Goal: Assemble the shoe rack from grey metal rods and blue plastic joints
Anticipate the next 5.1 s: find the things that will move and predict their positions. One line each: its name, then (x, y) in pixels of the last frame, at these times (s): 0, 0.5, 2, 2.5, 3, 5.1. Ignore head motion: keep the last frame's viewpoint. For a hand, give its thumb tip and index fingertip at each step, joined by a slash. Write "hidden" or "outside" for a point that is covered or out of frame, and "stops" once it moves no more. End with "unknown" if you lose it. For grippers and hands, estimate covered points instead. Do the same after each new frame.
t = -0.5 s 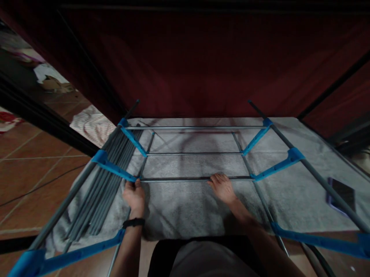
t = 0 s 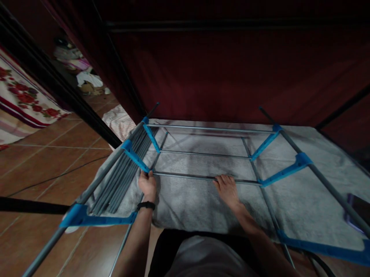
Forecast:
grey metal rod: hidden hidden hidden hidden (181, 118) (197, 184)
right hand: (215, 181)/(215, 182) (215, 182)/(215, 182) (214, 181)/(214, 182) (214, 181)/(214, 182) (214, 181)/(214, 180) (240, 187)/(236, 186)

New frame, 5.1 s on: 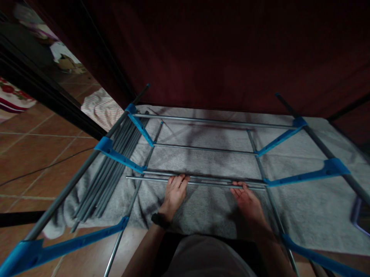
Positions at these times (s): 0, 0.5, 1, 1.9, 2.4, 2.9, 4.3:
grey metal rod: (197, 183) (197, 184) (198, 183) (199, 181) (202, 178) stops
left hand: (183, 184)/(190, 179) (184, 186)/(190, 182) (182, 183)/(186, 179) (178, 181)/(184, 177) (172, 177)/(177, 172) stops
right hand: (244, 187)/(239, 186) (239, 186)/(237, 186) (240, 188)/(241, 188) (243, 186)/(243, 184) (247, 181)/(248, 182) (245, 179)/(245, 183) (243, 181)/(244, 182)

